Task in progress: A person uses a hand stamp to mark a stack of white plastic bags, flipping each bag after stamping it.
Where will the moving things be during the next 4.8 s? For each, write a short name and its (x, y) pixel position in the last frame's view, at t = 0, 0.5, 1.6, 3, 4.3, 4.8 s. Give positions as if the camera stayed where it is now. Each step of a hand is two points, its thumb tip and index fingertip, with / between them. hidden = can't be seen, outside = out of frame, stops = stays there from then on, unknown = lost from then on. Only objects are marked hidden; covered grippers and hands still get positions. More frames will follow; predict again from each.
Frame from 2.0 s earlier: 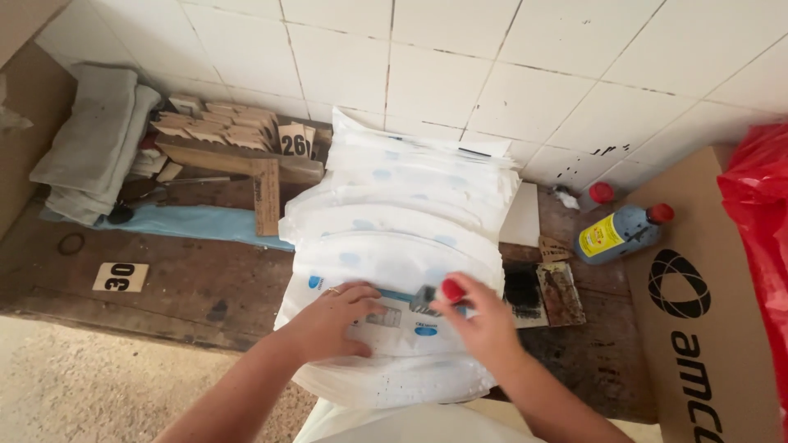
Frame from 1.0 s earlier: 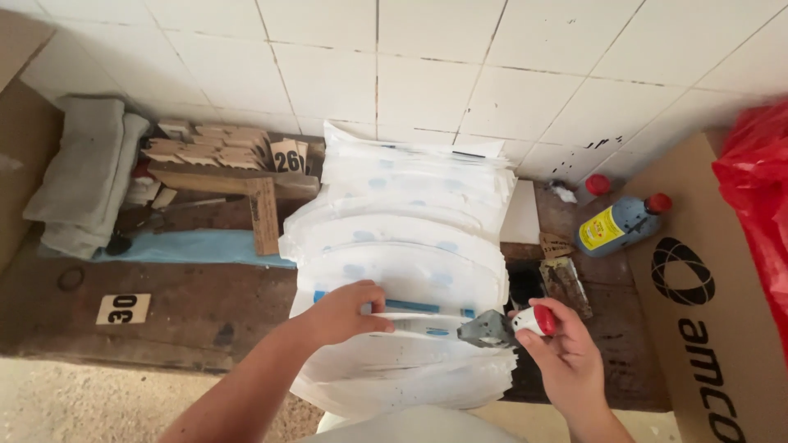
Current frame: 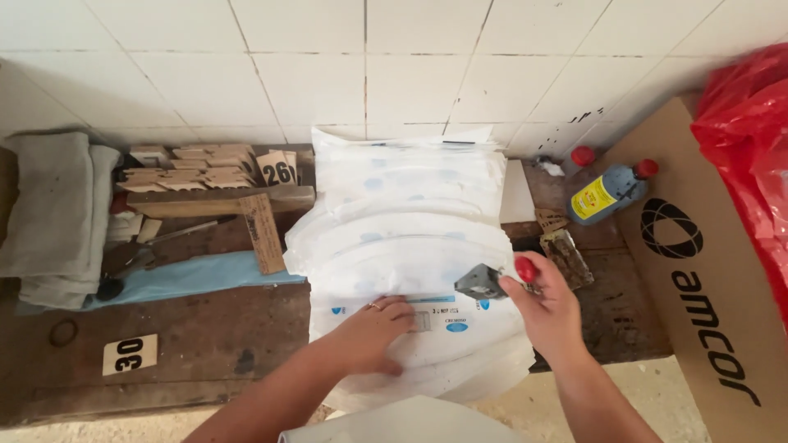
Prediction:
hand stamp with red knob: (497, 278) (534, 306) (522, 268) (469, 303) (567, 237) (514, 286)
left hand: (396, 373)/(414, 331) (406, 343)/(401, 343) (412, 339)/(416, 330) (424, 278)/(411, 285) (423, 302)/(412, 307) (417, 288)/(409, 290)
right hand: (505, 283)/(515, 262) (550, 311)/(557, 287) (535, 268)/(539, 246) (470, 311)/(471, 291) (578, 244)/(591, 219) (521, 294)/(527, 266)

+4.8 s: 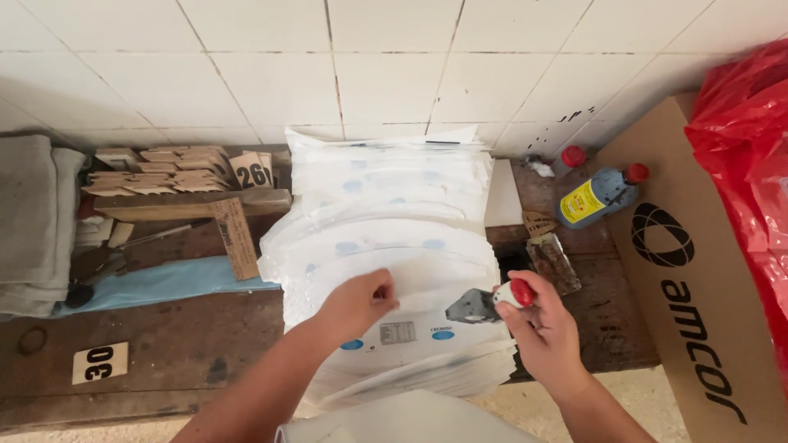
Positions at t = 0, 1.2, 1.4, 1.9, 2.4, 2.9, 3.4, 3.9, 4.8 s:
hand stamp with red knob: (490, 302) (504, 305) (501, 310) (496, 310) (435, 319) (484, 288) (483, 311) (453, 286) (439, 317)
left hand: (392, 300)/(383, 302) (393, 360)/(361, 341) (396, 338)/(359, 346) (401, 337)/(376, 336) (389, 319)/(398, 307) (386, 345)/(381, 351) (390, 317)/(363, 329) (379, 383)/(394, 352) (391, 343)/(397, 337)
right hand: (497, 310)/(504, 280) (523, 311)/(531, 282) (517, 320)/(524, 288) (510, 322)/(520, 288) (432, 331)/(438, 303) (501, 287)/(505, 264) (495, 320)/(498, 290) (456, 291)/(462, 266) (434, 329)/(440, 303)

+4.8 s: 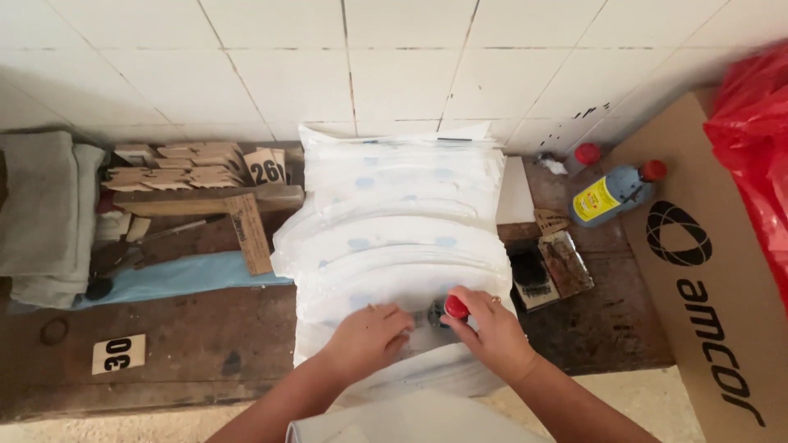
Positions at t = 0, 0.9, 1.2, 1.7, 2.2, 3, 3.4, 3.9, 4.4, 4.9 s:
hand stamp with red knob: (449, 309) (563, 238) (550, 245) (539, 246) (467, 304) (494, 287) (469, 306) (449, 304) (506, 313) (471, 330)
left hand: (401, 335)/(407, 328) (405, 332)/(398, 336) (401, 327)/(397, 334) (411, 323)/(389, 326) (392, 283)/(390, 278) (392, 321)/(388, 319) (389, 307)/(386, 306) (369, 323)/(393, 326) (395, 357)/(394, 336) (386, 308)/(389, 312)
right hand: (444, 321)/(451, 295) (569, 246)/(583, 221) (557, 250)/(562, 227) (540, 255)/(551, 229) (471, 315)/(477, 284) (513, 289)/(520, 260) (475, 318)/(479, 288) (452, 318)/(456, 290) (524, 319)/(533, 289) (479, 341)/(482, 311)

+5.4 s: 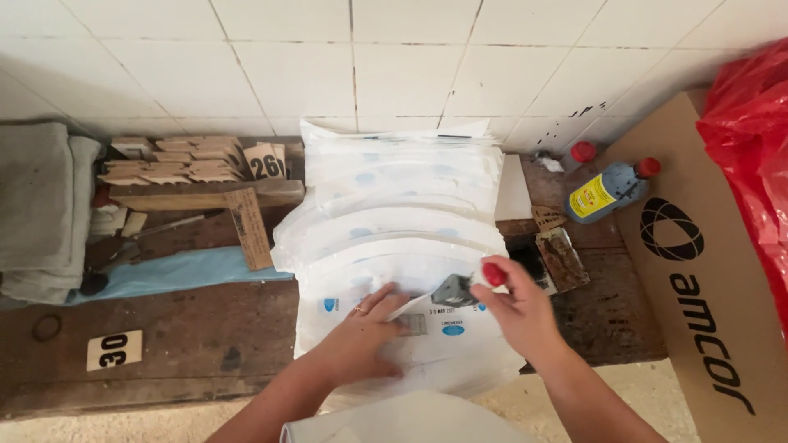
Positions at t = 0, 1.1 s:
hand stamp with red knob: (469, 284) (520, 299)
left hand: (396, 374)/(406, 342) (406, 333)/(382, 328)
right hand: (475, 292)/(480, 267) (538, 305)/(545, 278)

